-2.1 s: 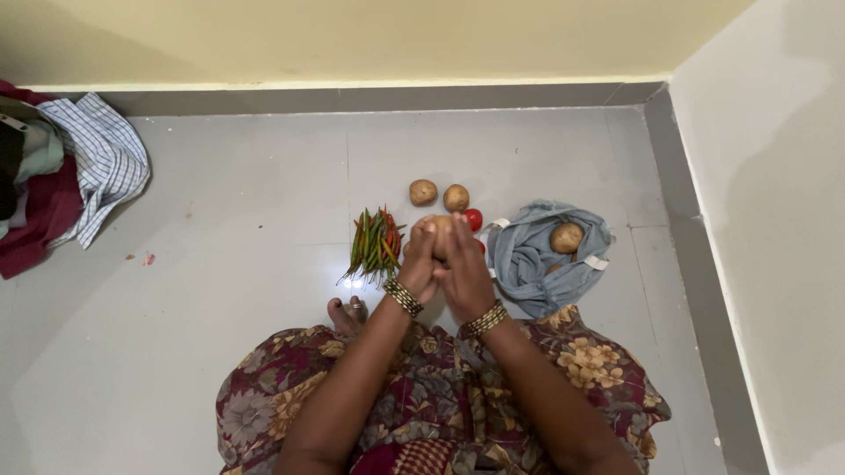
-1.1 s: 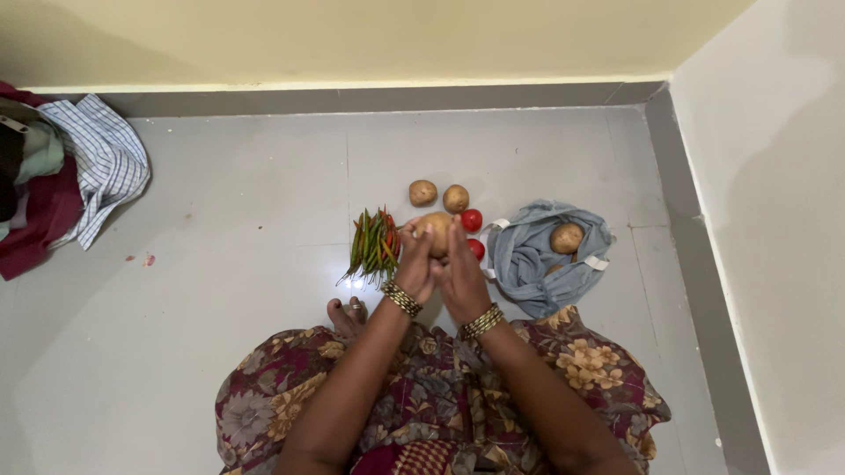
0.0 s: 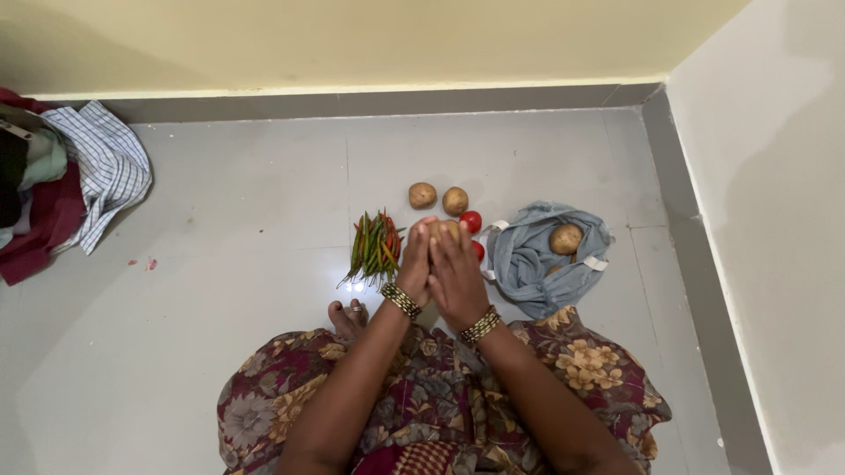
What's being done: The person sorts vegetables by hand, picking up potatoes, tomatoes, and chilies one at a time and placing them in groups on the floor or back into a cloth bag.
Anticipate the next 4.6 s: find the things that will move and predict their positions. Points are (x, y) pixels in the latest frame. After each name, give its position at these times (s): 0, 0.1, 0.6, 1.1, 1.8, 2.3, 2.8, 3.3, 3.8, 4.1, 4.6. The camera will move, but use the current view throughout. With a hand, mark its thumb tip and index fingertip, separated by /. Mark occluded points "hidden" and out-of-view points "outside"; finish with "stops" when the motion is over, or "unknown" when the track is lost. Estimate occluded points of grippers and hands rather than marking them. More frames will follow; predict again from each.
large light-brown potato: (444, 236) (446, 240) (460, 258) (449, 247) (432, 231) (461, 258) (427, 233) (457, 256) (441, 243) (460, 259) (450, 255)
left hand: (418, 223)/(439, 219) (428, 225)/(448, 223) (453, 241)/(462, 242) (437, 231)/(446, 227) (419, 227)/(431, 220) (455, 251)/(460, 235) (417, 220)/(428, 221) (459, 246)/(459, 236) (429, 228)/(444, 223) (451, 243)/(460, 233) (416, 228)/(446, 229)
right hand: (429, 272)/(434, 236) (443, 261)/(443, 228) (481, 239)/(463, 229) (437, 271)/(445, 228) (424, 283)/(425, 247) (482, 236)/(476, 212) (428, 283)/(435, 238) (480, 236)/(459, 224) (438, 275)/(444, 228) (482, 235)/(476, 214) (441, 266)/(434, 240)

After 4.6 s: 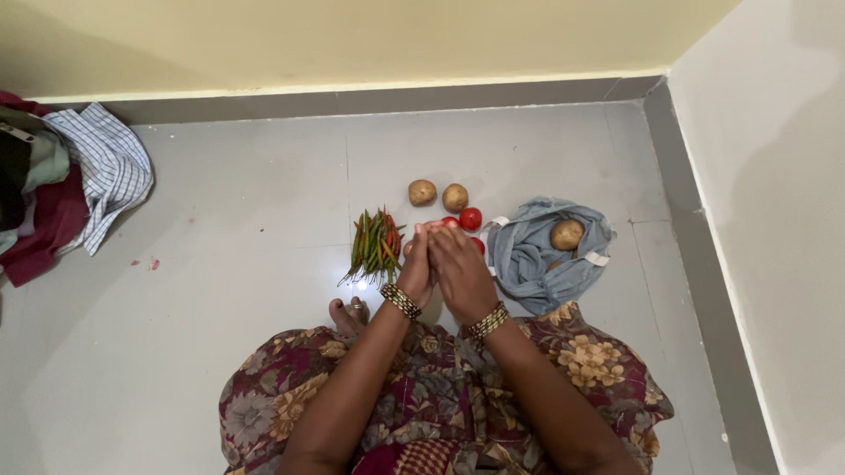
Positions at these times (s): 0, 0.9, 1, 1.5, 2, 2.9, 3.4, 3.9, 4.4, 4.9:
large light-brown potato: (450, 251) (432, 244) (446, 247) (459, 266) (505, 353) (532, 324) (482, 266) (466, 236) (447, 226) (438, 196)
left hand: (415, 225)/(446, 225) (423, 225)/(425, 225) (433, 231)/(435, 227) (434, 243)/(456, 244) (491, 325)/(495, 289) (531, 318)/(519, 280) (465, 235)/(502, 242) (461, 223)/(467, 211) (440, 199)/(457, 202) (425, 190)/(434, 183)
right hand: (440, 262)/(433, 236) (431, 273)/(451, 228) (451, 258)/(460, 219) (447, 284)/(453, 242) (485, 388)/(500, 349) (523, 346)/(532, 310) (488, 272)/(474, 256) (482, 201)/(470, 197) (461, 215)/(448, 203) (427, 240)/(429, 205)

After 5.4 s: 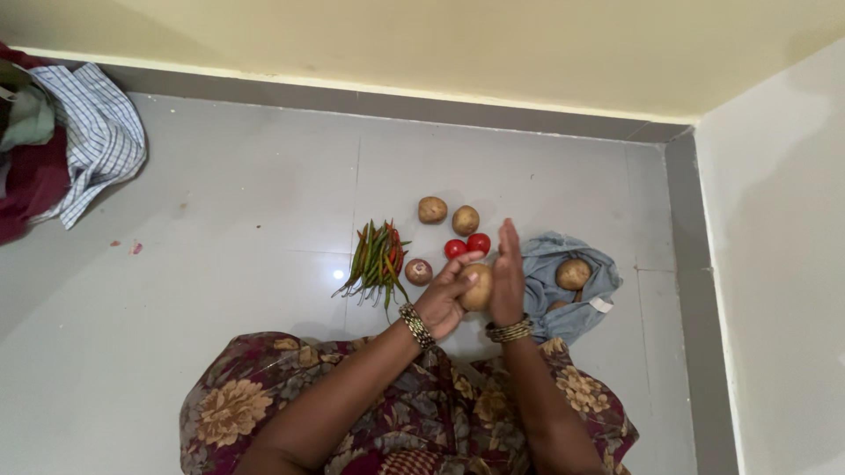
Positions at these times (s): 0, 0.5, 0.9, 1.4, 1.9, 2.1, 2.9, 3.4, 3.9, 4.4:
large light-brown potato: (475, 286) (455, 249) (476, 276) (473, 268) (470, 260) (468, 256) (475, 258) (497, 276) (482, 264) (495, 277)
left hand: (474, 274)/(481, 257) (441, 237)/(452, 228) (473, 258)/(484, 249) (461, 241)/(478, 245) (473, 250)/(480, 252) (456, 243)/(470, 240) (460, 244)/(473, 240) (488, 259)/(494, 260) (472, 247)/(482, 244) (494, 266)/(493, 254)
right hand: (504, 259)/(503, 224) (436, 308)/(447, 259) (499, 256)/(496, 224) (467, 266)/(467, 240) (477, 271)/(481, 245) (460, 301)/(464, 269) (465, 294)/(468, 267) (521, 247)/(487, 249) (475, 276)/(479, 250) (516, 244)/(489, 246)

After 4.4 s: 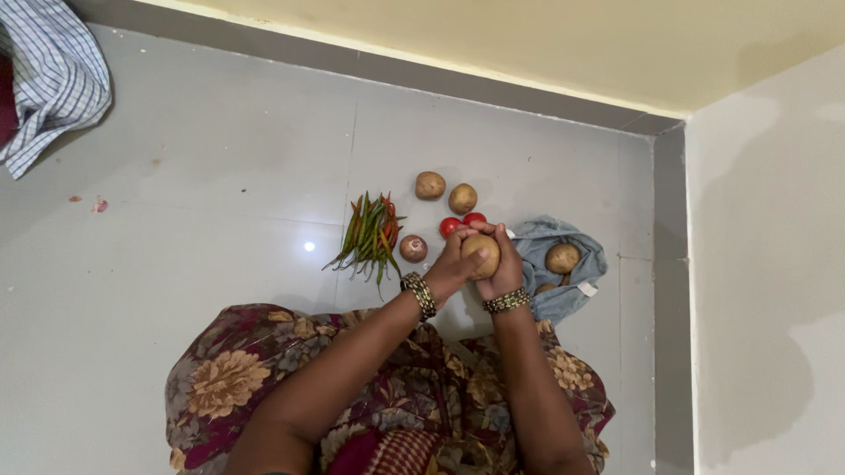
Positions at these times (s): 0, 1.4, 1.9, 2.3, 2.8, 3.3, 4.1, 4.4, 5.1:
large light-brown potato: (479, 256) (446, 242) (448, 250) (436, 237) (470, 260) (467, 270) (462, 287) (469, 286) hidden
left hand: (481, 245)/(478, 233) (427, 220)/(449, 229) (461, 246)/(451, 232) (439, 224)/(430, 221) (460, 245)/(459, 245) (428, 223)/(461, 228) (447, 260)/(474, 256) (450, 265)/(470, 263) (435, 214)/(442, 210)
right hand: (503, 223)/(475, 225) (431, 260)/(436, 234) (473, 244)/(457, 227) (434, 272)/(447, 236) (503, 239)/(467, 231) (443, 259)/(445, 231) (482, 254)/(473, 261) (503, 234)/(486, 242) (442, 232)/(438, 209)

